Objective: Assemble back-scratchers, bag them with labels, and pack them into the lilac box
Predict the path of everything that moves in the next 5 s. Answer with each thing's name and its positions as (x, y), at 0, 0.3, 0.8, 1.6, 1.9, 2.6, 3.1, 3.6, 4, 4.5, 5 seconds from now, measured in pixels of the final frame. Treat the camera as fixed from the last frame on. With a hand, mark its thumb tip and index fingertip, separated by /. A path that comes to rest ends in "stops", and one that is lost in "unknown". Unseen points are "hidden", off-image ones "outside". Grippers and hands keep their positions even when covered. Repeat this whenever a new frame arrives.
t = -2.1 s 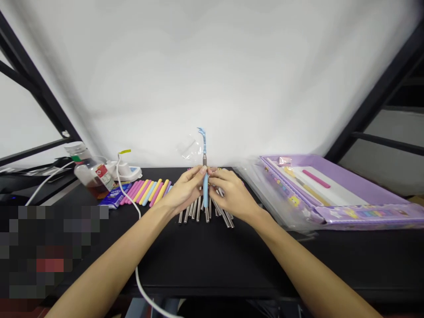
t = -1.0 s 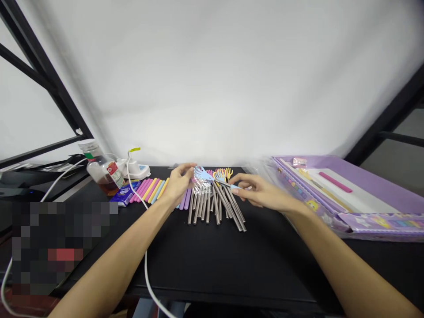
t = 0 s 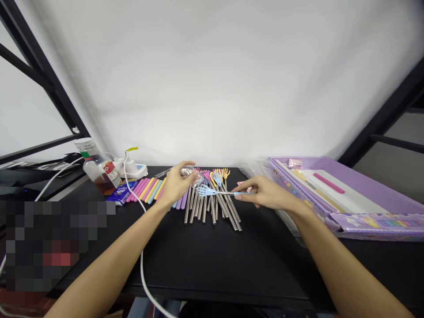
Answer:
blue back-scratcher: (229, 193) (229, 190) (221, 184) (202, 173) (202, 168) (206, 172) (213, 194) (221, 222) (226, 234) stops
clear plastic bag: (184, 172) (184, 173) (184, 173) (191, 163) (201, 168) (205, 171) (212, 191) (224, 231) (229, 243) stops
pink label card: hidden hidden hidden hidden hidden hidden hidden (245, 186) (245, 186) (245, 185) (234, 174)
left hand: (200, 172)/(197, 165) (201, 171)/(197, 166) (208, 172)/(203, 162) (211, 174)/(206, 160) (222, 186)/(222, 172) (218, 179)/(219, 172) (203, 168)/(203, 160) (215, 187)/(214, 177) (217, 190)/(219, 181) (210, 182)/(213, 181) (212, 176)/(210, 179)
right hand: (235, 196)/(231, 195) (234, 194)/(229, 192) (226, 190)/(232, 187) (222, 200)/(227, 189) (219, 198)/(232, 186) (220, 190)/(224, 189) (227, 212)/(227, 204) (249, 185)/(243, 179) (243, 190)/(244, 183) (247, 189)/(246, 185) (239, 177)/(238, 173)

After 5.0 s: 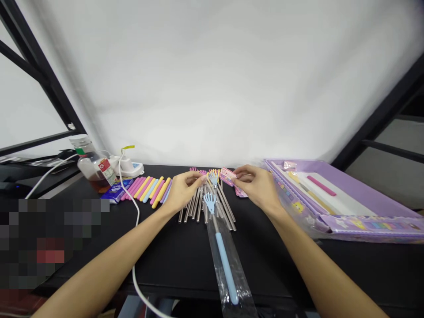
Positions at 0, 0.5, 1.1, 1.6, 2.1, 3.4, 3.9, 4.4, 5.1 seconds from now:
blue back-scratcher: (218, 235) (217, 235) (218, 238) (218, 238) (218, 241) (219, 245) (220, 246) (220, 249) (219, 244)
clear plastic bag: (221, 244) (220, 244) (221, 247) (221, 246) (221, 248) stops
pink label card: (229, 175) (228, 166) (246, 181) (235, 171) (213, 179) (209, 179) (208, 182) (209, 190) (208, 188)
pink label card: (227, 180) (222, 173) (240, 187) (240, 187) hidden hidden hidden hidden hidden
right hand: (233, 178)/(233, 174) (233, 174)/(231, 171) (250, 185)/(250, 185) (241, 177)/(240, 180) (223, 180)/(219, 179) (221, 179)/(214, 175) (219, 181)/(214, 180) (216, 188)/(206, 186) (218, 179)/(216, 174)

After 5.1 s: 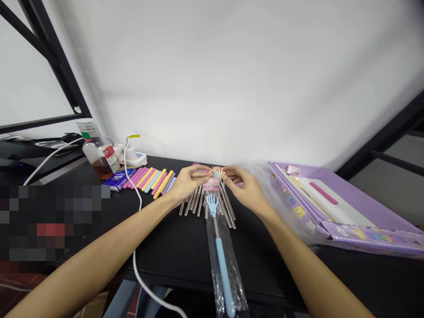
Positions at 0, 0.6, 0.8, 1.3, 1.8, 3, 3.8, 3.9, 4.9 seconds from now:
blue back-scratcher: (219, 240) (219, 237) (218, 234) (217, 232) (221, 201) (306, 199) hidden hidden hidden
clear plastic bag: (221, 246) (222, 243) (221, 241) (220, 240) (224, 203) (306, 199) hidden hidden hidden
pink label card: (211, 185) (213, 183) (213, 181) (212, 180) (194, 152) (295, 168) hidden hidden hidden
left hand: (216, 177)/(212, 170) (214, 180)/(210, 168) (215, 182)/(211, 171) (220, 187)/(215, 170) (207, 166)/(194, 154) (311, 200)/(310, 198) (206, 182)/(207, 186) (207, 185)/(208, 189) (208, 183)/(210, 182)
right hand: (223, 177)/(221, 172) (221, 184)/(218, 178) (221, 183)/(218, 176) (222, 181)/(221, 180) (217, 188)/(223, 182) (305, 196)/(299, 194) (221, 193)/(230, 186) (219, 196)/(229, 187) (221, 181)/(223, 177)

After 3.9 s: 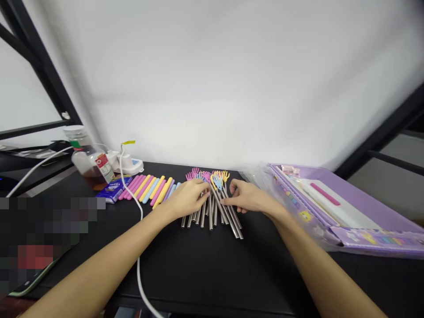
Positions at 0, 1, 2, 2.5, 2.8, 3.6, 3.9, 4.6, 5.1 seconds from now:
telescopic rod with yellow claw: (227, 192) (231, 185) (232, 174) (258, 180) (255, 176) (256, 176) (253, 177) (242, 171) (245, 176)
yellow handle grip: (162, 193) (162, 193) (203, 181) (208, 190) (207, 190) (206, 190) (202, 186) (208, 181) (211, 183)
left hand: (209, 193)/(210, 196) (211, 190)/(212, 189) (205, 181)/(212, 171) (215, 192)/(217, 187) (214, 192)/(217, 186) (215, 191)/(216, 187) (211, 189)/(211, 186) (209, 184)/(213, 180) (213, 185)/(215, 188)
right hand: (222, 204)/(232, 194) (224, 188)/(225, 183) (230, 174)/(234, 159) (251, 163)/(252, 160) (268, 151)/(245, 174) (257, 157)/(249, 176) (245, 167)/(251, 186) (248, 162)/(253, 169) (244, 167)/(249, 178)

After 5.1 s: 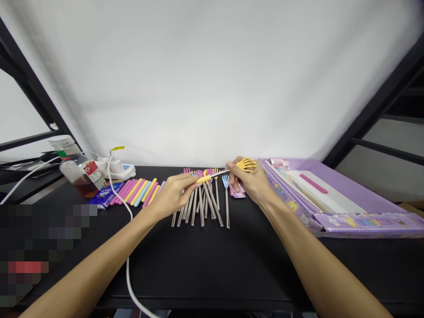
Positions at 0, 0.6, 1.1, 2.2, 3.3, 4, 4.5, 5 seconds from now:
telescopic rod with yellow claw: (227, 171) (213, 175) (226, 163) (229, 163) (203, 178) (261, 160) (246, 161) (240, 161)
yellow handle grip: (197, 181) (188, 178) (148, 174) (164, 171) (175, 186) (156, 174) (164, 178) (174, 170)
left hand: (199, 183)/(202, 186) (207, 180)/(205, 179) (179, 171)/(180, 172) (177, 172)/(177, 172) (200, 181)/(196, 180) (175, 174)/(171, 179) (184, 175)/(181, 178) (179, 171)/(175, 172)
right hand: (226, 162)/(233, 173) (210, 174)/(212, 175) (259, 149)/(258, 156) (247, 152)/(252, 159) (203, 172)/(207, 179) (275, 148)/(271, 155) (248, 154)/(250, 159) (275, 148)/(273, 155)

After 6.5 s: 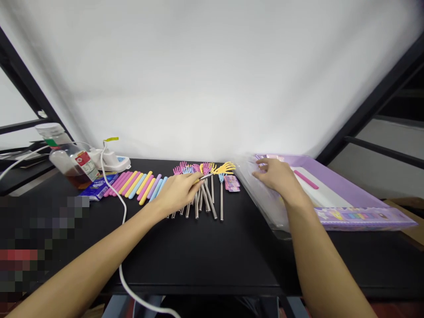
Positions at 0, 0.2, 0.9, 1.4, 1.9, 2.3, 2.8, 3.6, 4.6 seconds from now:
telescopic rod with yellow claw: (212, 174) (214, 176) (205, 158) (204, 156) (203, 170) (210, 191) (213, 189) (191, 171) (168, 154)
yellow handle grip: (187, 183) (189, 184) (191, 179) (194, 188) (225, 183) (235, 192) (238, 189) (212, 183) (188, 173)
clear plastic bag: (262, 194) (262, 194) (251, 187) (185, 156) (188, 182) (179, 171) (172, 168) (174, 164) (175, 161)
left hand: (201, 182)/(203, 179) (202, 184)/(204, 180) (203, 169)/(205, 180) (197, 161)/(205, 166) (188, 164)/(185, 158) (192, 172)/(187, 153) (192, 170)/(187, 158) (204, 176)/(201, 162) (196, 168)/(196, 159)
right hand: (255, 172)/(255, 163) (261, 179)/(258, 167) (236, 167)/(230, 161) (194, 183)/(195, 183) (211, 183)/(211, 179) (224, 196)/(223, 192) (227, 194)/(224, 192) (204, 186)/(214, 181) (213, 192)/(207, 181)

